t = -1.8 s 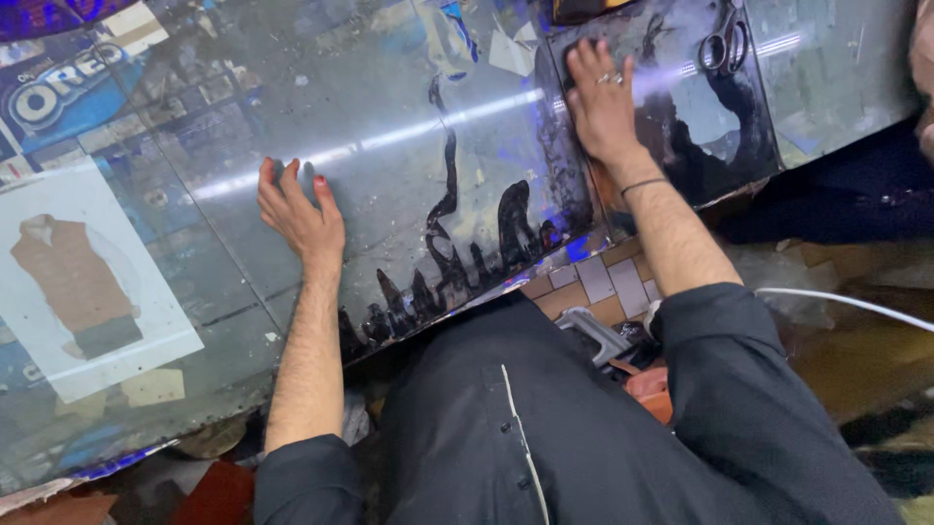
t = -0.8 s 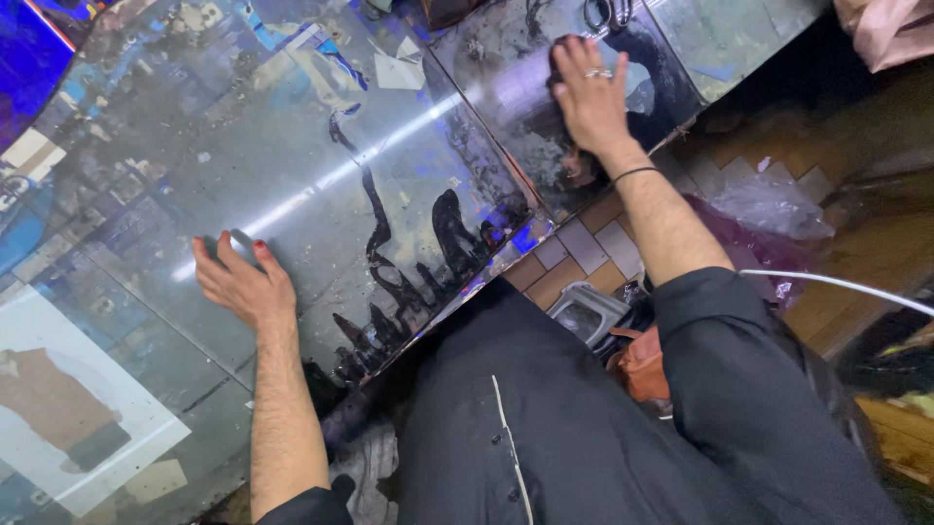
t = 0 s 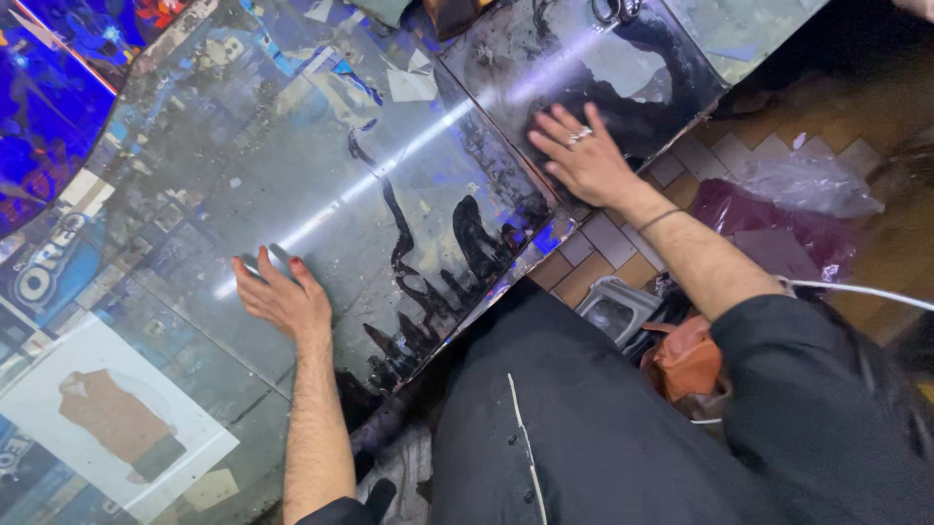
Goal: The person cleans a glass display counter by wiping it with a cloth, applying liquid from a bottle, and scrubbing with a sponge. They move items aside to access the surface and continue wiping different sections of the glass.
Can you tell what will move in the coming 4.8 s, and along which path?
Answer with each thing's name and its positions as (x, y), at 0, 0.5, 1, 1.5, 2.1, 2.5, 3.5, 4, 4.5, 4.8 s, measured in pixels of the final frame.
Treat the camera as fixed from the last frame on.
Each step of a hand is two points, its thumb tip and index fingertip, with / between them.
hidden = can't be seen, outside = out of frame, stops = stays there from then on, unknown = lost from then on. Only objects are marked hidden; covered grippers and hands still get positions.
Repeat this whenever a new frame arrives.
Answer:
dark brown rag: (562, 134) (541, 152) (582, 170) (582, 117) (541, 127) (469, 176) (383, 160) (413, 257) (410, 261) (310, 189)
left hand: (296, 259)/(263, 247) (292, 257)/(255, 246) (297, 258)/(264, 246) (304, 259)/(271, 249) (293, 256)/(261, 246) (198, 430)/(167, 433) (201, 433)/(183, 441) (200, 436)/(182, 437) (195, 436)/(179, 443) (181, 438)/(164, 439)
right hand: (551, 158)/(539, 123) (536, 167)/(522, 134) (575, 178)/(568, 142) (574, 133)/(580, 93) (532, 151)/(534, 110) (464, 210)/(447, 174) (352, 151)/(335, 114) (415, 289)/(386, 264) (401, 303)/(377, 276) (311, 219)/(282, 185)

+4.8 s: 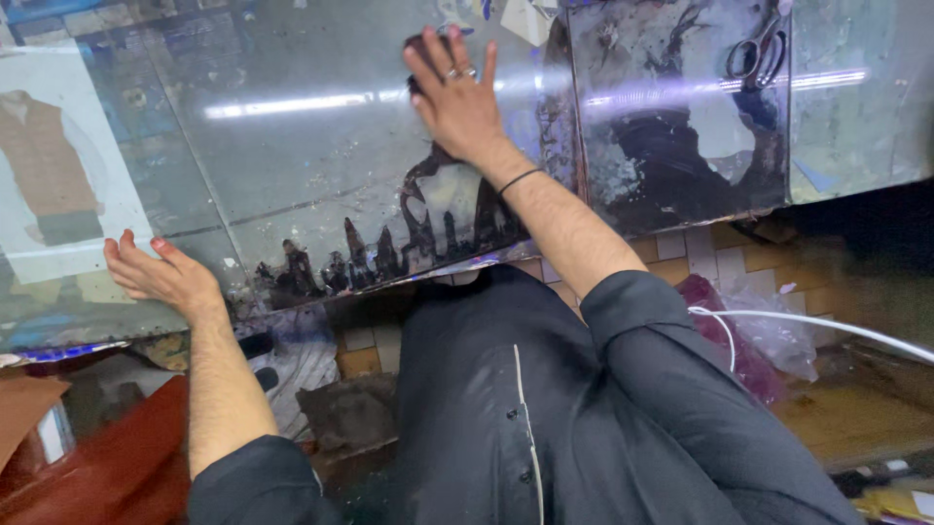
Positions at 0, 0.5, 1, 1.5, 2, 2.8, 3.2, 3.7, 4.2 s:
dark brown rag: (435, 70) (612, 191) (595, 56) (727, 139) (608, 188) (596, 105) (714, 118) (592, 134) (630, 79)
left hand: (154, 241)/(128, 234) (171, 240)/(148, 235) (165, 234)/(141, 232) (173, 239)/(143, 231) (180, 248)/(162, 244) (179, 253)/(159, 247) (172, 246)/(152, 240) (168, 235)/(143, 231) (430, 139)/(419, 110)
right hand: (417, 100)/(411, 49) (580, 214)/(590, 173) (565, 81)/(583, 36) (691, 137)/(731, 103) (584, 212)/(606, 174) (570, 144)/(588, 101) (678, 130)/(711, 94) (609, 138)/(614, 104) (614, 123)/(635, 80)

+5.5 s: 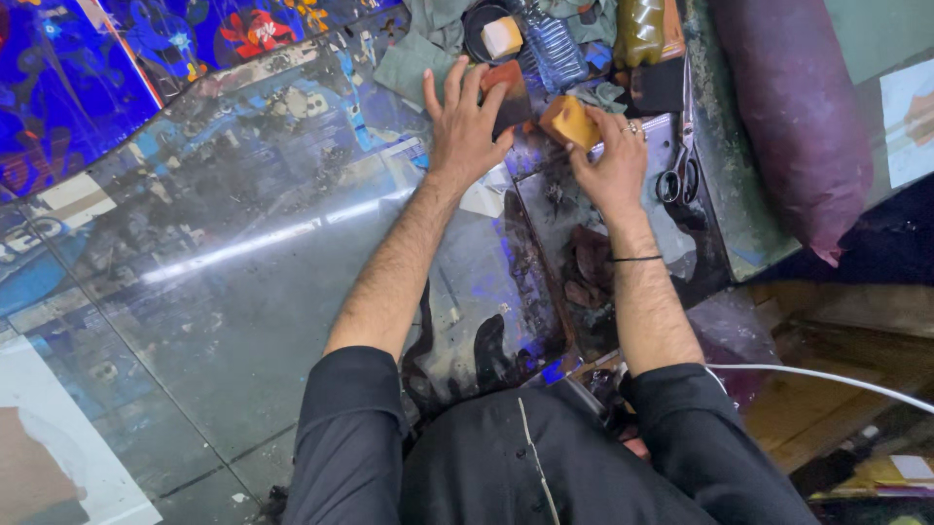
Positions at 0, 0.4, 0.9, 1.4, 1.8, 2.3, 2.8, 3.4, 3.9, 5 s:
dark brown rag: (588, 265) (588, 265) (588, 265) (588, 265) (588, 265) (588, 265) (588, 265) (588, 265) (588, 265) (582, 203)
crumpled gray-green cloth: (601, 98) (601, 98) (601, 98) (573, 114) (592, 120) (593, 103) (648, 122) (555, 217) (543, 284) (638, 320)
yellow sponge: (572, 124) (544, 121) (535, 89) (545, 97) stops
left hand: (511, 134)/(503, 88) (505, 126)/(499, 79) (507, 125)/(500, 75) (500, 119)/(495, 76) (484, 106)/(487, 73) (518, 143)/(528, 117) (521, 143)/(528, 121) (528, 220)/(529, 216) (531, 291)/(538, 291) (557, 236)/(583, 210)
right hand: (572, 148)/(584, 112) (535, 135)/(558, 110) (556, 126)/(562, 97) (578, 126)/(581, 108) (612, 140)/(615, 129) (629, 94)/(628, 92) (697, 76)/(684, 99) (586, 229)/(592, 197) (577, 285)/(579, 281) (656, 334)/(661, 337)

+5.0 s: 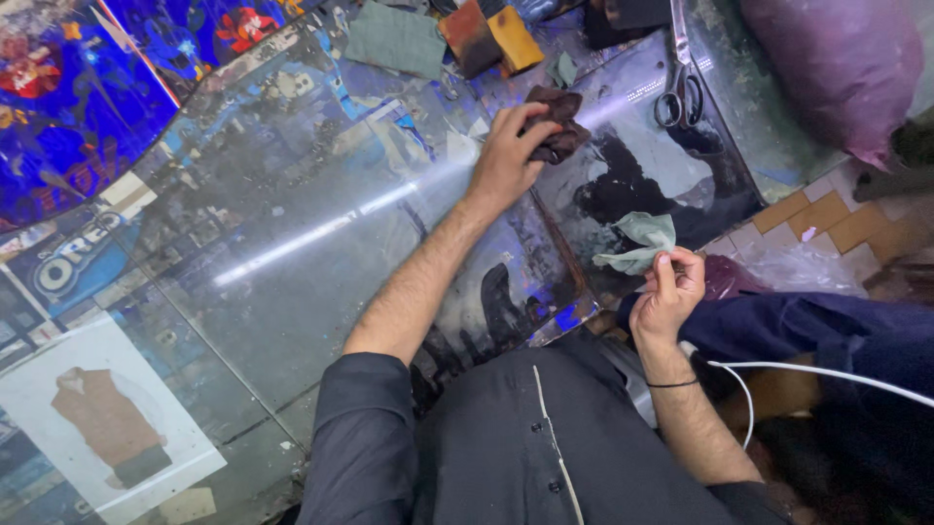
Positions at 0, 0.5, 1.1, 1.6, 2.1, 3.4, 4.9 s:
dark brown rag: (555, 124) outside outside outside stops
crumpled gray-green cloth: (639, 242) (616, 237) (619, 232) (605, 234) (611, 237) (629, 289) (616, 286)
flat rectangular gray-green cloth: (395, 39) (395, 39) (395, 39) (426, 15) outside stops
left hand: (538, 163)/(554, 129) outside (387, 0)/outside (410, 5)/outside (455, 62)/(424, 18) (588, 275)/(588, 265) (564, 276)/(569, 274)
right hand: (663, 256)/(669, 258) (635, 249)/(645, 249) (634, 245)/(643, 244) (637, 254)/(643, 254) (638, 246)/(647, 239) (664, 285)/(676, 273) (676, 255)/(677, 255)

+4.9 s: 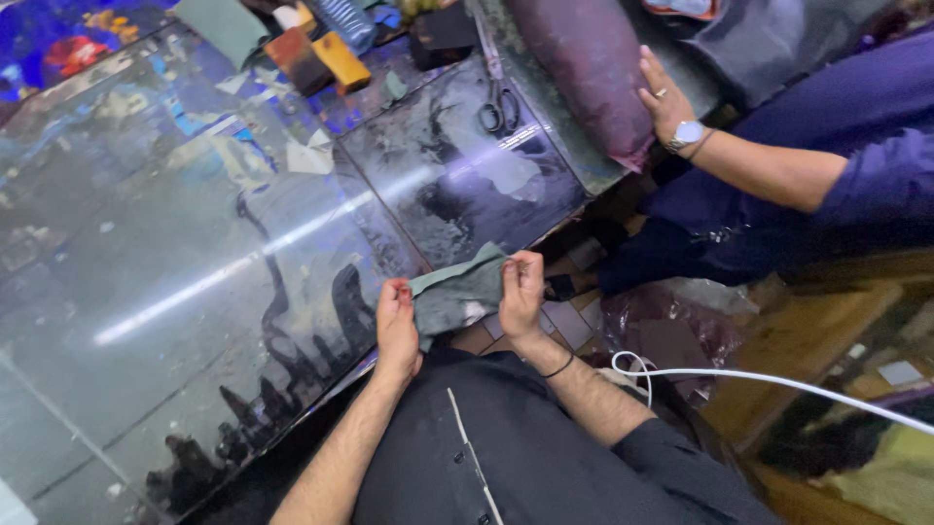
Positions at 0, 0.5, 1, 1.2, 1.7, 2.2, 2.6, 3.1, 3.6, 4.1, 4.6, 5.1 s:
crumpled gray-green cloth: (458, 293) (491, 259) (484, 255) (487, 254) (465, 218) (503, 211) (509, 183) (528, 185) (533, 180) (524, 173) (547, 179) (550, 188)
black-handled scissors: (495, 85) (495, 85) (495, 85) (495, 85) (495, 85) (495, 85) (495, 85) (516, 70) (519, 61) (523, 51) (612, 56) (624, 101)
left hand: (406, 287)/(417, 286) (464, 261)/(459, 259) (438, 264)/(432, 262) (390, 280)/(383, 273) (317, 284)/(298, 270) (255, 333)/(232, 322) (425, 194)/(418, 163) (516, 130)/(524, 87) (542, 108)/(523, 73) (547, 93)/(527, 80) (612, 116)/(597, 98) (614, 159)/(608, 131)
right hand: (510, 260)/(510, 260) (513, 221)/(518, 219) (520, 224)/(525, 206) (476, 255)/(491, 222) (427, 216)/(451, 177) (472, 218)/(494, 178) (477, 189)/(507, 150) (494, 181)/(531, 148) (495, 171)/(530, 139) (497, 170)/(528, 135) (500, 174)/(530, 140) (510, 171)/(533, 136)

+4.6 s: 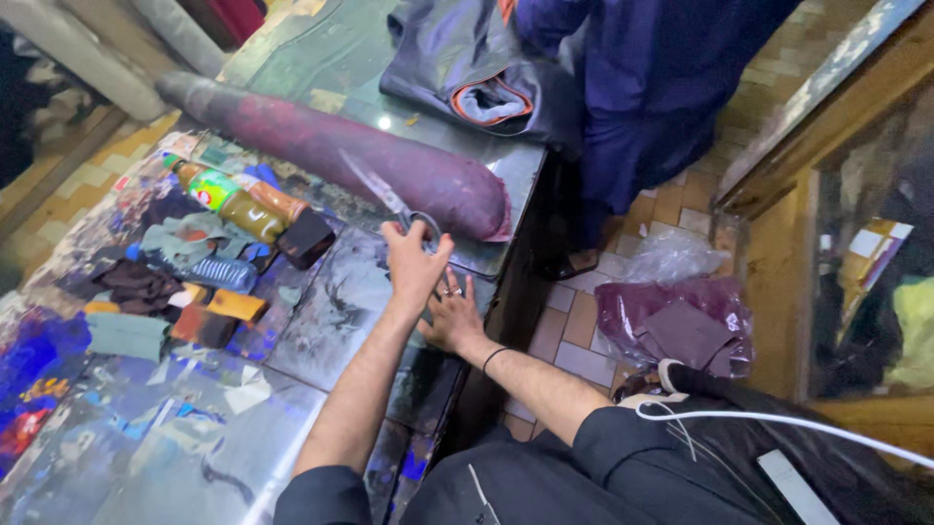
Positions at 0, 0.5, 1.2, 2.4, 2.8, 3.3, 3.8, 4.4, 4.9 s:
crumpled gray-green cloth: (455, 303) (460, 309) (450, 305) (469, 290) (465, 293) (428, 311) (416, 323) (354, 414) (348, 407)
black-handled scissors: (403, 213) (448, 223) (447, 197) (481, 151) (475, 152) hidden hidden hidden hidden
left hand: (446, 239)/(427, 236) (483, 259)/(465, 244) (484, 221)/(466, 213) (518, 184)/(496, 174) (513, 196)/(494, 178) (500, 284)/(488, 250) outside outside outside
right hand: (415, 327)/(422, 286) (420, 320)/(419, 284) (418, 321)/(422, 281) (427, 304)/(431, 269) (422, 314)/(431, 274) (424, 329)/(430, 282) (406, 342)/(396, 297) (340, 435)/(315, 407) (339, 438)/(320, 401)

